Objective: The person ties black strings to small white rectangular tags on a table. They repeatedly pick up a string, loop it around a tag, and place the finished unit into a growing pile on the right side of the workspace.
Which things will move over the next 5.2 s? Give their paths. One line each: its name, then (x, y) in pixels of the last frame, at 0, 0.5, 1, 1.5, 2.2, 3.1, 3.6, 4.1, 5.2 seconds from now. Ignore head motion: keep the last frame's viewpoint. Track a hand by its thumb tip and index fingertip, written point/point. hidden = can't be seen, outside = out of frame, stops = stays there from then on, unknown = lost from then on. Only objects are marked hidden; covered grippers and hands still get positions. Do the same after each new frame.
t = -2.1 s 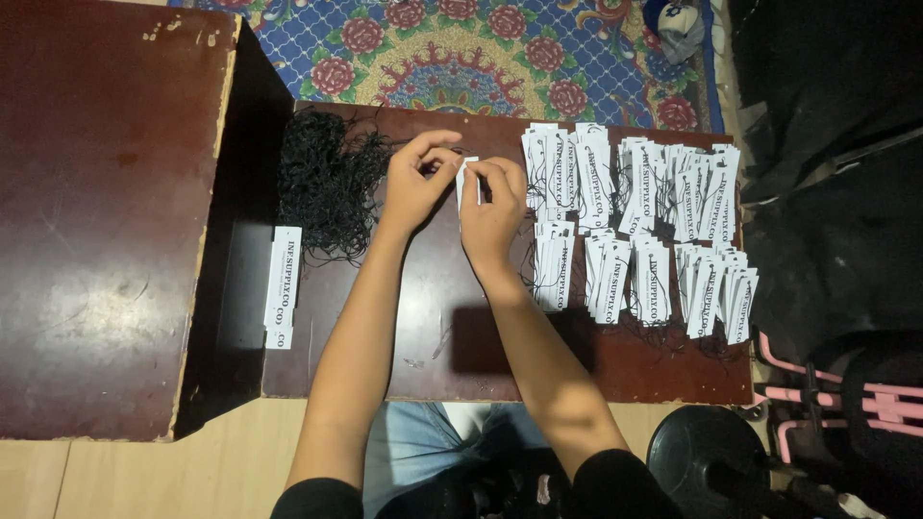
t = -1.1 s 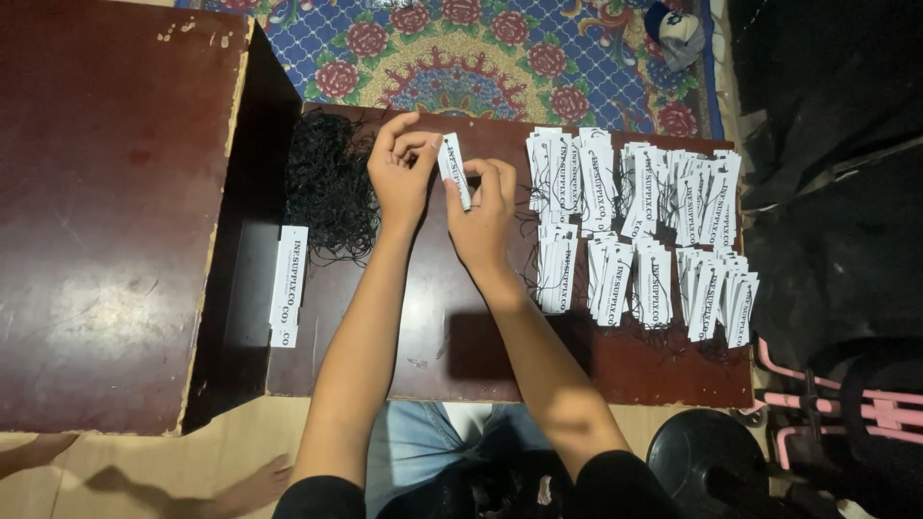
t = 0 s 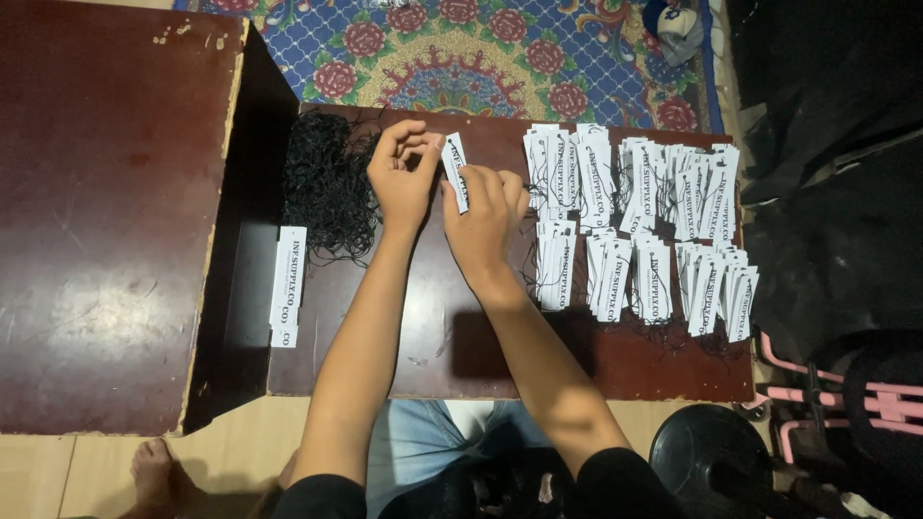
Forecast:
white printed tag: (457, 173) (518, 184) (798, 286) (738, 191) (719, 192) stops
black string: (443, 147) (500, 216) hidden hidden hidden hidden hidden hidden hidden
black string: hidden hidden hidden hidden (410, 144) (447, 159) (442, 163) (416, 172) (471, 175)
left hand: (441, 136)/(422, 121) (418, 129)/(420, 119) (425, 133)/(432, 127) (435, 134)/(443, 134) (356, 127)/(389, 138) (446, 140)/(434, 183) (440, 139)/(447, 152) (401, 127)/(417, 129) (468, 157)/(455, 202)
right hand: (445, 184)/(458, 174) (503, 200)/(518, 192) (772, 305)/(798, 295) (720, 199)/(750, 181) (441, 230)/(442, 208) (454, 173)/(455, 178) (454, 170)/(446, 164) (430, 199)/(423, 212) (475, 167)/(471, 160)

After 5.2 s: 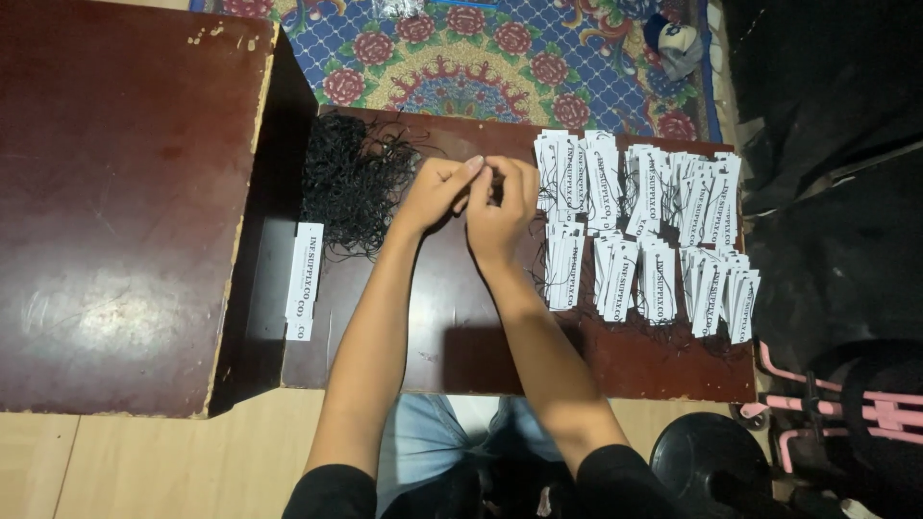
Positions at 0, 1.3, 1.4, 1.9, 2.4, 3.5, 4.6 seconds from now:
white printed tag: (307, 262) (307, 262) (307, 262) (307, 262) (305, 264) (465, 189) (484, 187)
black string: (486, 176) (427, 192) (429, 195) (434, 208) (433, 207) (433, 206) (446, 210)
left hand: (483, 159)/(469, 202) (432, 133)/(438, 123) (436, 135)/(441, 123) (448, 141)/(444, 130) (445, 142)/(440, 131) (456, 146)/(449, 126) (476, 165)/(475, 136)
right hand: (491, 167)/(488, 161) (417, 250)/(433, 262) (407, 248)/(432, 256) (316, 258)/(323, 245) (313, 270)/(310, 221) (469, 173)/(485, 144) (490, 171)/(489, 156)

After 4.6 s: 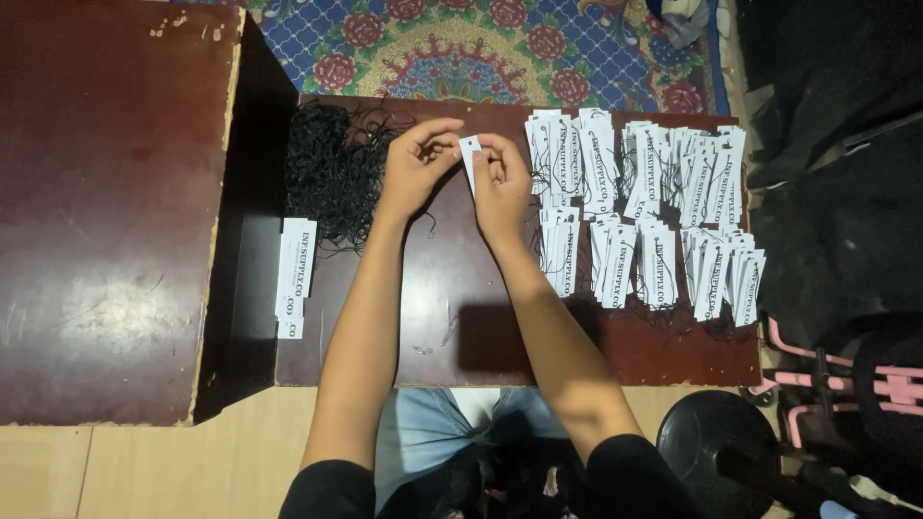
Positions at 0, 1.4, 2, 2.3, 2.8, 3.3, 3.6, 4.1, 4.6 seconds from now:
white printed tag: (476, 173) (462, 178) (449, 154) (460, 158) (528, 130) (646, 152) (640, 154) (639, 163) (639, 163)
black string: (437, 199) (448, 178) (431, 128) (444, 132) (534, 166) hidden hidden hidden hidden
black string: hidden hidden hidden hidden hidden hidden hidden (425, 135) (449, 157)
left hand: (467, 150)/(464, 119) (460, 145)/(455, 120) (430, 123)/(416, 107) (444, 128)/(429, 109) (419, 111)/(425, 107) (423, 112)/(431, 109) (415, 114)/(428, 117) (401, 112)/(415, 117) (434, 121)/(442, 121)
right hand: (482, 156)/(479, 140) (475, 165)/(477, 176) (468, 173)/(472, 169) (452, 175)/(466, 161) (518, 150)/(530, 138) (610, 180)/(622, 170) (598, 158)/(612, 156) (436, 156)/(446, 137) (464, 156)/(458, 158)

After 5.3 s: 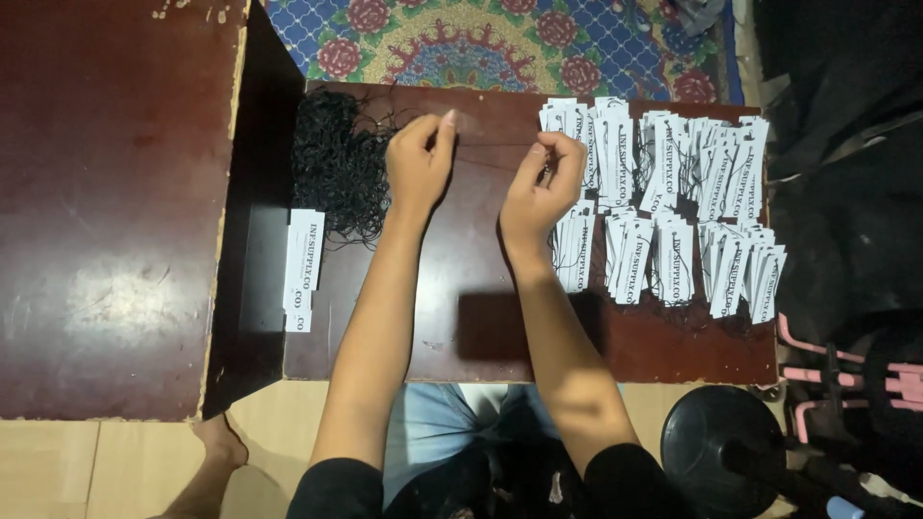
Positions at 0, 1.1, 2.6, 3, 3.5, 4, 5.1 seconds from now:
white printed tag: (306, 249) (306, 249) (305, 252) (306, 249) (309, 248) (438, 187) (486, 177)
left hand: (449, 118)/(452, 136) (490, 152)/(498, 133) (482, 147)/(484, 143) (483, 147)/(484, 143) (482, 146)/(483, 142) (453, 138)/(451, 137) (486, 142)/(489, 139)
right hand: (545, 143)/(540, 136) (497, 143)/(498, 139) (308, 255)/(313, 214) (310, 254)/(312, 216) (315, 237)/(309, 208) (440, 152)/(445, 129) (486, 148)/(490, 142)

